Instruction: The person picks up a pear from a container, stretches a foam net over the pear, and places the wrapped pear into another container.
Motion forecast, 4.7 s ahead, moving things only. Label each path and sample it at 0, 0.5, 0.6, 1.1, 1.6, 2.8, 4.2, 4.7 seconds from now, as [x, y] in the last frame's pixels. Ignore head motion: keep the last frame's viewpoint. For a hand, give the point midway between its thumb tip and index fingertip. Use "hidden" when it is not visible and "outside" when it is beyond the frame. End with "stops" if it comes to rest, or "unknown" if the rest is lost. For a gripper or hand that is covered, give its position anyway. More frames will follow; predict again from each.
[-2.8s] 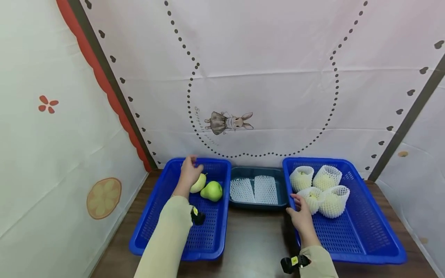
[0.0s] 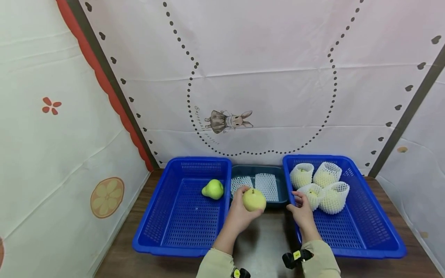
pale yellow pear: [254, 201] [261, 219] stops
white foam net: [267, 185] [267, 185] [267, 185] [267, 185] [267, 185] [264, 184] [241, 197] [220, 195]
left hand: [246, 197] [253, 216] [253, 218] [253, 219] [254, 211] [218, 216] [230, 188] [206, 187]
right hand: [281, 198] [282, 198] [282, 198] [282, 198] [282, 198] [261, 178] [243, 190] [252, 208]

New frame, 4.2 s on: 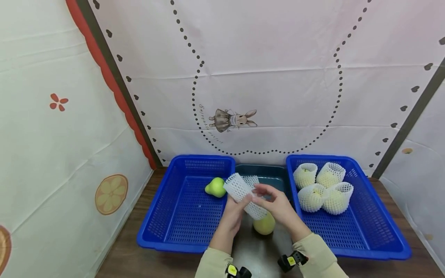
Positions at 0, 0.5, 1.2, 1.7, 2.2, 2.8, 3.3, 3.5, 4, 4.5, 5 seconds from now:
pale yellow pear: [264, 223] [264, 223] [263, 221] [254, 212] [252, 209] [249, 204] [245, 196] [245, 195] [246, 195] [247, 192] [247, 191]
white foam net: [245, 196] [223, 193] [221, 194] [220, 193] [226, 191] [235, 192] [238, 190] [239, 190] [242, 187] [245, 184] [248, 185]
left hand: [234, 186] [210, 185] [210, 185] [209, 185] [217, 186] [231, 192] [238, 193] [237, 193] [232, 191] stops
right hand: [247, 188] [255, 207] [255, 220] [249, 208] [248, 205] [244, 192] [240, 187] [241, 187] [245, 189] [248, 188] [242, 183]

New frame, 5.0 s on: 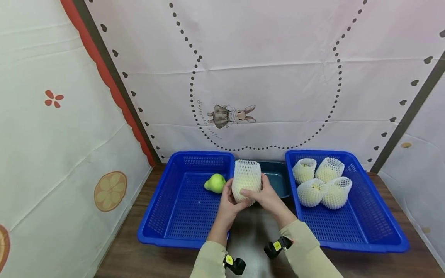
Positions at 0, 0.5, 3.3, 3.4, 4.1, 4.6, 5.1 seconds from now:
pale yellow pear: [246, 188] [278, 177] [319, 219] stops
green pear: [216, 183] [216, 183] [216, 183] [216, 183] [217, 182] [218, 169] [229, 162]
white foam net: [247, 181] [281, 172] [320, 219] stops
right hand: [241, 180] [268, 172] [276, 198] stops

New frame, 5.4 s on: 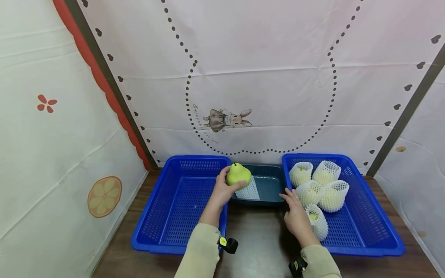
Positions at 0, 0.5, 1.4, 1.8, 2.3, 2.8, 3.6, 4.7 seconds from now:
green pear: [238, 176] [258, 197] [261, 220] stops
white foam net: [248, 191] [248, 191] [248, 191] [248, 191] [248, 191] [248, 191] [242, 184] [248, 189]
left hand: [229, 172] [250, 194] [252, 217] [253, 218] [246, 203] [217, 207] [217, 208] [225, 188]

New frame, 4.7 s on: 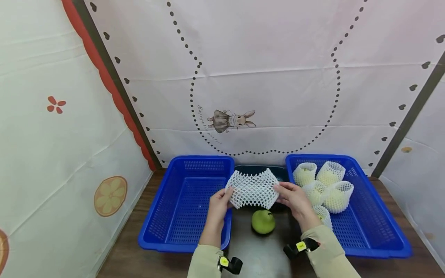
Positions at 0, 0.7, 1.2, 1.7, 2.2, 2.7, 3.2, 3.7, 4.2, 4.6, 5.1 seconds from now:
green pear: [264, 222] [264, 222] [263, 221] [264, 210] [255, 208] [245, 203] [243, 199] [241, 189] stops
white foam net: [252, 189] [225, 196] [224, 195] [221, 195] [220, 194] [226, 194] [235, 190] [238, 186] [241, 186] stops
left hand: [229, 188] [212, 184] [213, 186] [206, 184] [208, 184] [217, 186] [229, 189] [230, 188] [234, 191] stops
right hand: [262, 184] [258, 198] [254, 218] [255, 207] [251, 202] [242, 196] [241, 188] [242, 190] [244, 187] [250, 184] [235, 181]

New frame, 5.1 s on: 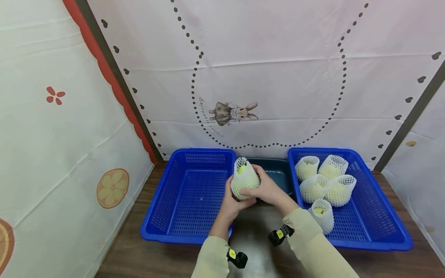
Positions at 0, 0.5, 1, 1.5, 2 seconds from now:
green pear: [245, 181] [281, 173] [350, 193] [349, 214] [348, 216]
white foam net: [244, 178] [281, 170] [350, 190] [350, 212] [349, 214]
right hand: [237, 175] [271, 168] [336, 182] [339, 205] unknown

